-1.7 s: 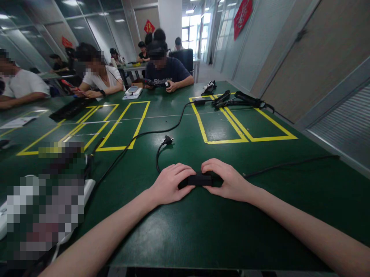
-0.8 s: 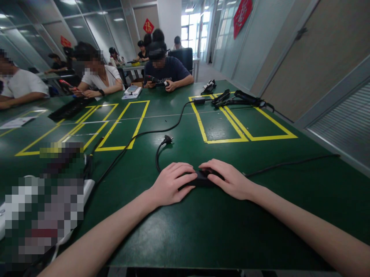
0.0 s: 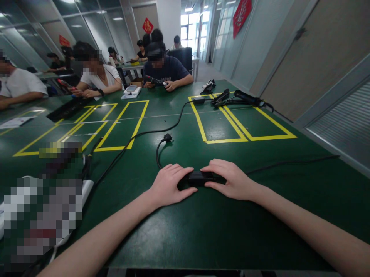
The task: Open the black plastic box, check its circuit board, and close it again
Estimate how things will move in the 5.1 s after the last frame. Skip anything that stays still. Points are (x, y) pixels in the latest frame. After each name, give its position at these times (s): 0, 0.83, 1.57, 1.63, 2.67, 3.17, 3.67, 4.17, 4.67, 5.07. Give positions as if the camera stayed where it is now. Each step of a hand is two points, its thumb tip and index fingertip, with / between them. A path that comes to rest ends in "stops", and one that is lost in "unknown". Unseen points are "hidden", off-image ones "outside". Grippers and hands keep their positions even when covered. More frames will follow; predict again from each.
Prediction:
circuit board with black power cord: (199, 178) (200, 178) (206, 185) (205, 185) (205, 184) (200, 180) (206, 188) (206, 182) (290, 116) (260, 132)
black plastic box half: (199, 177) (200, 176) (205, 184) (205, 184) (204, 182) (200, 178) (206, 186) (204, 181) hidden hidden
black plastic box half: (199, 182) (200, 181) (206, 190) (205, 190) (205, 189) (200, 183) (206, 191) (206, 185) (290, 116) (260, 132)
left hand: (196, 188)/(194, 171) (196, 186)/(198, 170) (201, 195)/(204, 173) (201, 196)/(204, 174) (201, 196)/(203, 176) (198, 188)/(195, 173) (202, 194)/(197, 182) (201, 188)/(197, 175) (194, 183)/(202, 174) (194, 185)/(200, 177)
right hand: (204, 182)/(201, 176) (204, 182)/(209, 181) (209, 175)/(218, 188) (209, 175)/(218, 188) (208, 171)/(211, 185) (206, 185)/(199, 176) (210, 201)/(207, 186) (211, 185)/(210, 180) (291, 110)/(293, 120) (253, 134)/(258, 133)

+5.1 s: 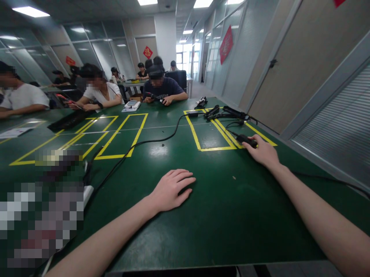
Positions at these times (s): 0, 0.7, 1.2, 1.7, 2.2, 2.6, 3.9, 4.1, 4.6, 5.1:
circuit board with black power cord: (247, 141) (246, 140) (251, 143) (250, 143) (207, 165) (207, 164) (189, 178) stops
black plastic box half: hidden hidden hidden hidden (183, 181) (182, 179) (193, 190) stops
black plastic box half: (247, 141) (245, 141) (247, 144) (245, 143) hidden hidden (187, 170) stops
left hand: (191, 189)/(196, 181) (191, 190)/(195, 184) (190, 190)/(196, 181) (190, 190)/(197, 181) (190, 190)/(193, 173) (187, 184)/(190, 171) (186, 180)/(174, 181) (186, 182)/(180, 173) (186, 183)/(185, 178) (180, 179)/(183, 174)
right hand: (241, 142)/(246, 142) (245, 143)/(246, 139) (250, 140)/(259, 133) (245, 145)/(247, 142) (207, 170)/(201, 164) (207, 168)/(202, 161) (195, 184)/(189, 173) (195, 185)/(190, 176) (198, 189)/(188, 179) (201, 188)/(190, 177)

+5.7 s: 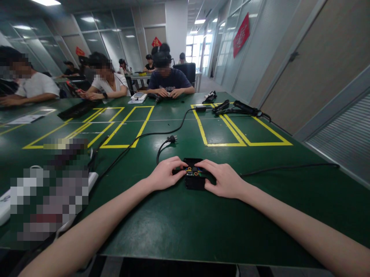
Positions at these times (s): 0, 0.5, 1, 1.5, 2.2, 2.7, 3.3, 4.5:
circuit board with black power cord: (193, 172) (194, 172) (195, 172) (194, 173) (194, 171) (194, 170) (196, 181) (196, 181)
left hand: (184, 171)/(188, 169) (188, 177)/(186, 165) (187, 178)/(186, 167) (186, 177)/(185, 168) (186, 174)/(186, 165) (179, 167)/(178, 172) (181, 172)/(172, 181) (184, 171)/(176, 182)
right hand: (206, 180)/(194, 168) (204, 178)/(196, 163) (203, 177)/(197, 166) (203, 177)/(197, 166) (204, 173)/(198, 165) (208, 169)/(210, 171) (209, 178)/(212, 182) (206, 172)/(207, 180)

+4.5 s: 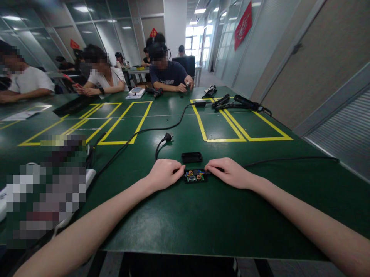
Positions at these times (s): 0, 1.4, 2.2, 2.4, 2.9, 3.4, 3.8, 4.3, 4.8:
left hand: (183, 167)/(175, 178) (185, 168)/(177, 178) (184, 164)/(186, 160) (184, 165)/(186, 166) (184, 166)/(184, 168) (185, 167)/(183, 160) (185, 168)/(186, 161) (185, 168)/(186, 164) (186, 168)/(186, 165)
right hand: (206, 168)/(206, 176) (206, 169)/(211, 176) (205, 166)/(196, 159) (205, 166)/(198, 166) (204, 164)/(199, 164) (204, 166)/(197, 156) (204, 167)/(197, 160) stops

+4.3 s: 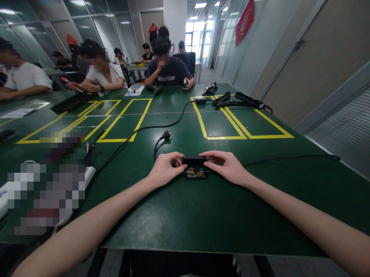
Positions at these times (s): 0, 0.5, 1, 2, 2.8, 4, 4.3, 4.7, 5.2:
black plastic box half: (194, 162) (194, 161) (195, 164) (195, 170) (196, 167) (198, 168) (198, 168) (198, 168) (195, 168)
left hand: (185, 166)/(186, 162) (186, 166)/(186, 163) (176, 160)/(186, 165) (181, 162)/(182, 173) (188, 174)/(185, 169) (195, 174)/(191, 167) (195, 174)/(190, 168) (195, 175)/(190, 167) (197, 170)/(185, 179)
right hand: (204, 164)/(198, 157) (203, 163)/(197, 159) (204, 165)/(199, 164) (205, 177)/(203, 175) (204, 172)/(195, 164) (203, 176)/(201, 170) (202, 177)/(203, 171) (203, 176)/(201, 168) (209, 171)/(198, 165)

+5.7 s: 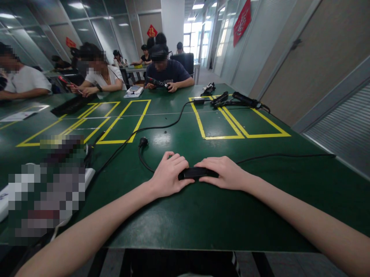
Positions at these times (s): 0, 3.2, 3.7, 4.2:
circuit board with black power cord: (195, 173) (261, 132) (266, 129) (247, 134)
black plastic box half: (195, 176) (256, 134) (256, 134) (239, 137)
left hand: (196, 180)/(185, 174) (190, 177)/(195, 173) stops
right hand: (199, 181)/(194, 170) (265, 129)/(274, 124) (262, 130)/(268, 123) (237, 139)/(239, 134)

